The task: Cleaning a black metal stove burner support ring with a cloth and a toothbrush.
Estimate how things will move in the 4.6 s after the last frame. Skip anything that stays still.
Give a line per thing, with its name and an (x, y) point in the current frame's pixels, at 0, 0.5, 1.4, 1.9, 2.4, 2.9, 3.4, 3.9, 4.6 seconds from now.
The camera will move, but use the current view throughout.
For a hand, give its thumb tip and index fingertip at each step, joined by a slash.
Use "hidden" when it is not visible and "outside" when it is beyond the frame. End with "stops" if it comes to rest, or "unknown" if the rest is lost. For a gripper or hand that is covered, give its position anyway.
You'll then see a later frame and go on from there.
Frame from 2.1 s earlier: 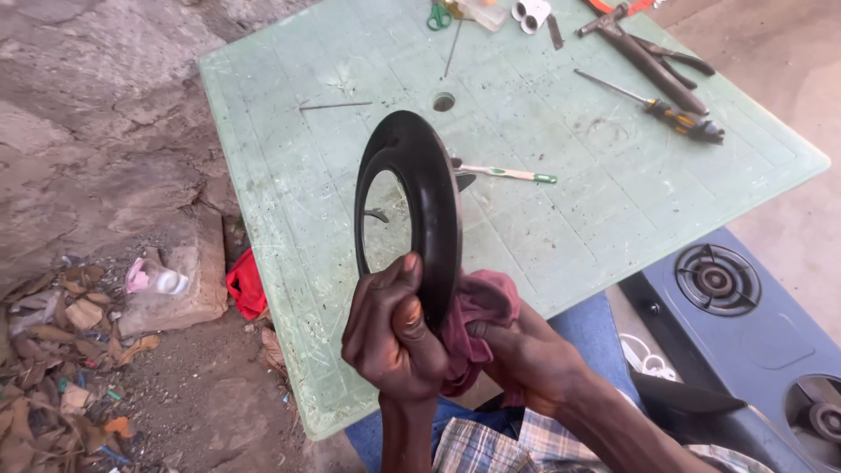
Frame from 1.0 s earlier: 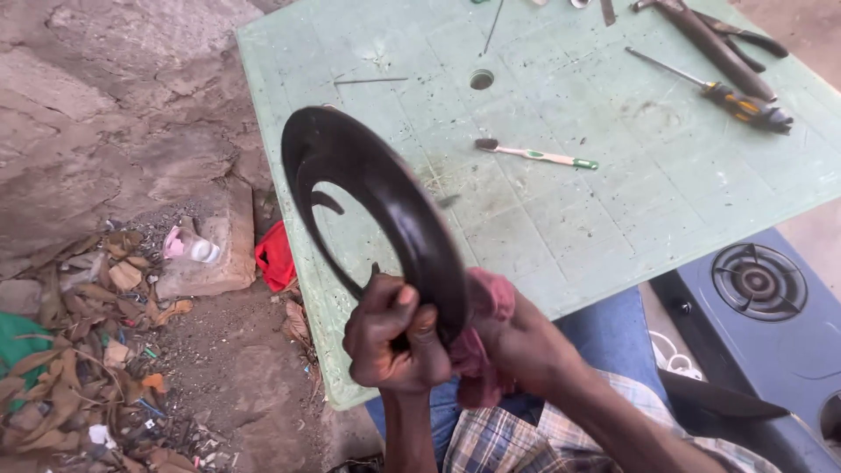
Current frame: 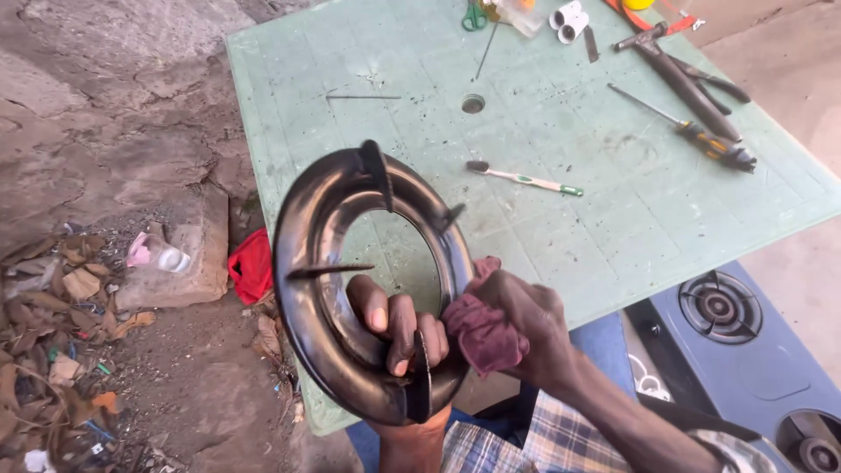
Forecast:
black metal burner support ring: (377, 282) (363, 275) (401, 293) (441, 314) (415, 293) (391, 264) (387, 319) (283, 293) (325, 275)
maroon cloth: (484, 326) (521, 340) (643, 224) (544, 307) (543, 305) (522, 311) (501, 316) (505, 246) (505, 246)
white and green toothbrush: (526, 179) (526, 179) (526, 179) (526, 179) (526, 179) (526, 179) (526, 179) (526, 179) (641, 107)
left hand: (329, 332)/(369, 325) (291, 304)/(324, 320) (325, 311)/(342, 330) (350, 299)/(363, 321) (329, 262)/(357, 265) (357, 311)/(391, 292) (324, 346)/(340, 330) (282, 363)/(282, 332) (256, 344)/(302, 283)
right hand: (461, 342)/(483, 310) (503, 352)/(499, 301) (681, 210)/(662, 203) (528, 320)/(532, 287) (550, 326)/(519, 272) (525, 326)/(528, 282) (499, 278)/(478, 247) (551, 260)/(511, 206) (649, 140)/(644, 138)

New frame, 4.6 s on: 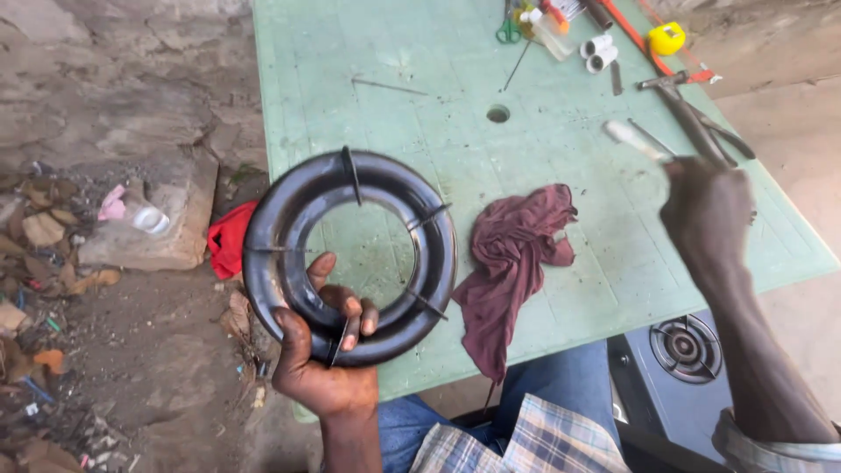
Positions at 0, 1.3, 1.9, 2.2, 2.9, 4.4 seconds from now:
black metal burner support ring: (350, 258) (382, 242) (385, 259) (383, 264) (373, 260) (374, 257)
white and green toothbrush: (654, 152) (578, 180) (620, 203) (545, 253) (453, 299) (507, 258)
left hand: (273, 316)/(322, 263) (290, 301)/(346, 259) (306, 312)/(357, 264) (304, 265)/(343, 245) (319, 276)/(357, 258) (304, 287)/(361, 252)
right hand: (658, 183)/(652, 181) (581, 224)/(567, 221) (623, 208)/(610, 216) (563, 272)/(555, 243) (486, 327)/(462, 302) (541, 271)/(527, 251)

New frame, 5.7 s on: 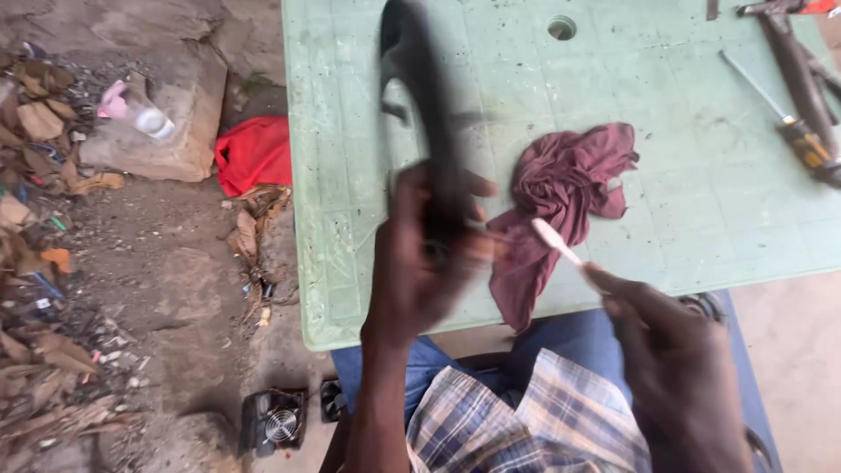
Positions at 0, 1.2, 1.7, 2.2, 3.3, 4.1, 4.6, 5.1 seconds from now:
black metal burner support ring: (423, 125) (512, 203) (437, 170) (480, 227) (546, 179) (550, 204) (521, 150) (616, 213)
maroon cloth: (559, 197) (559, 197) (559, 197) (506, 131) (619, 69) (579, 70) (614, 248) (696, 71)
white and green toothbrush: (581, 263) (629, 160) (683, 200) stops
left hand: (480, 247)/(461, 179) (375, 187)/(441, 176) (335, 211)/(372, 187) (445, 221)/(467, 212) (477, 212)/(497, 224) (439, 189)/(490, 210) (359, 216)/(417, 175) (525, 181)/(548, 171)
right hand: (608, 311)/(595, 278) (619, 199)/(600, 204) (617, 187)/(635, 170) (525, 138)/(501, 110) (589, 150)/(588, 135) (587, 142)/(586, 105) (664, 188)/(678, 130) (702, 73)/(698, 32)

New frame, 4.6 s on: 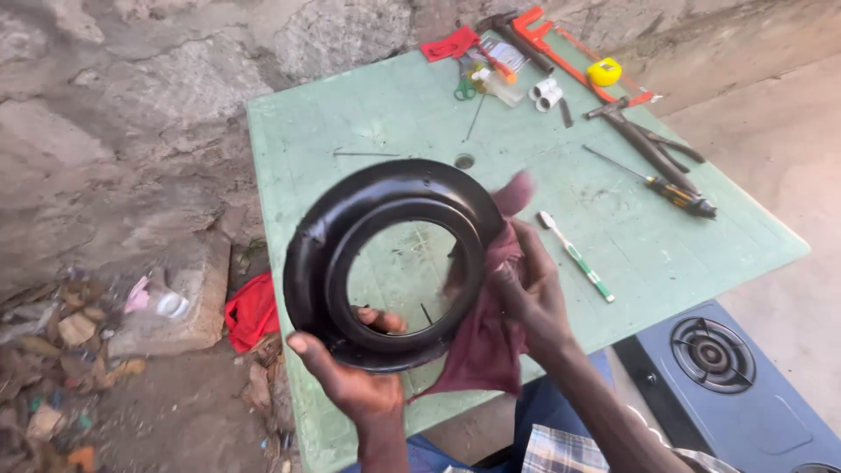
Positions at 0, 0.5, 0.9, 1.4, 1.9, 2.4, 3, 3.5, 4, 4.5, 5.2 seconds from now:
black metal burner support ring: (397, 265) (448, 294) (416, 282) (379, 266) (460, 286) (353, 262) (425, 269) (419, 265) (383, 279) (418, 272) (362, 271)
maroon cloth: (489, 315) (466, 196) (411, 255) (439, 221) (437, 243) (400, 383) (529, 234) (419, 263) (418, 210) (375, 268) (511, 246)
left hand: (280, 348)/(328, 304) (360, 294)/(410, 276) (346, 300)/(393, 268) (326, 307)/(351, 283) (367, 304)/(394, 294) (291, 342)/(321, 317) (353, 332)/(364, 274) (348, 325)/(394, 304) (350, 319)/(376, 297) (335, 332)/(392, 308) (273, 355)/(335, 316)
right hand: (498, 263)/(499, 222) (469, 195)/(457, 174) (440, 262)/(428, 250) (445, 220)/(433, 212) (399, 307)/(368, 296) (447, 342)/(433, 327) (522, 198)/(502, 201) (404, 315)/(380, 320) (426, 246)/(404, 225) (402, 304)/(381, 297) (530, 255)/(520, 233)

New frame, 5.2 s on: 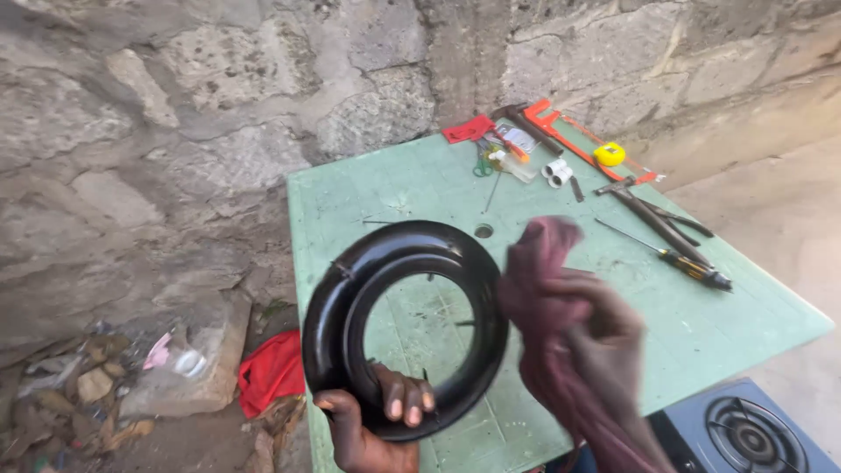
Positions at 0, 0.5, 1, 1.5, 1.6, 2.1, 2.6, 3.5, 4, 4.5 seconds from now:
black metal burner support ring: (406, 330) (441, 338) (447, 339) (423, 324) (412, 320) (445, 349) (460, 353) (453, 333) (452, 346) (453, 342)
maroon cloth: (545, 309) (510, 293) (526, 380) (497, 322) (468, 401) (482, 423) (440, 435) (485, 464) (499, 395) (500, 399)
left hand: (324, 407)/(380, 372) (396, 399)/(428, 371) (389, 402)/(423, 367) (393, 389)/(415, 359) (367, 377)/(397, 364) (370, 362)/(415, 353) (395, 368)/(426, 378) (406, 362)/(433, 365) (403, 369)/(424, 377) (410, 366)/(430, 384)
right hand: (563, 318)/(552, 297) (490, 284)/(486, 272) (510, 276)/(502, 257) (505, 337)/(500, 330) (495, 393)/(483, 376) (495, 394)/(480, 373) (417, 353)/(411, 349) (507, 419)/(500, 408) (489, 387)/(493, 386) (502, 349)/(502, 345)

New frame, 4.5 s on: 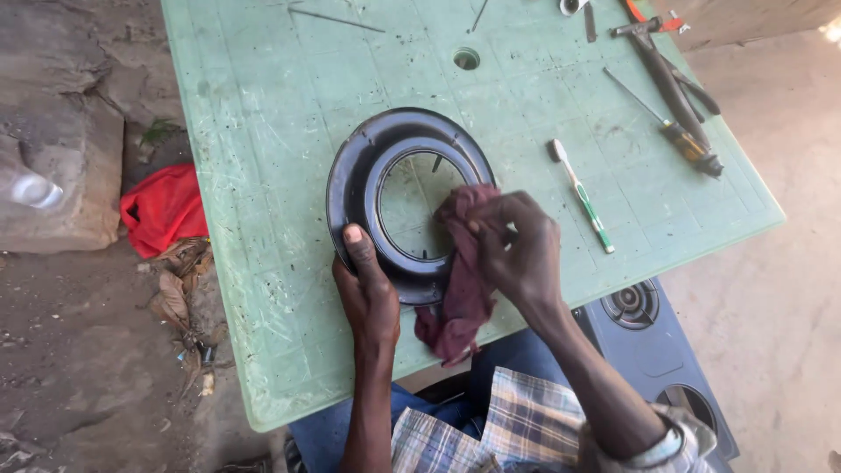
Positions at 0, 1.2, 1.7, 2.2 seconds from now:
black metal burner support ring: (411, 206) (417, 213) (427, 245) (426, 248)
maroon cloth: (463, 279) (419, 305) (447, 283) (409, 300)
left hand: (353, 235)/(375, 252) (329, 251)/(379, 223) (353, 255)/(379, 275) (333, 252)/(373, 260)
right hand: (475, 221)/(475, 217) (374, 197)/(354, 188) (492, 195)/(505, 192) (452, 286)/(451, 278)

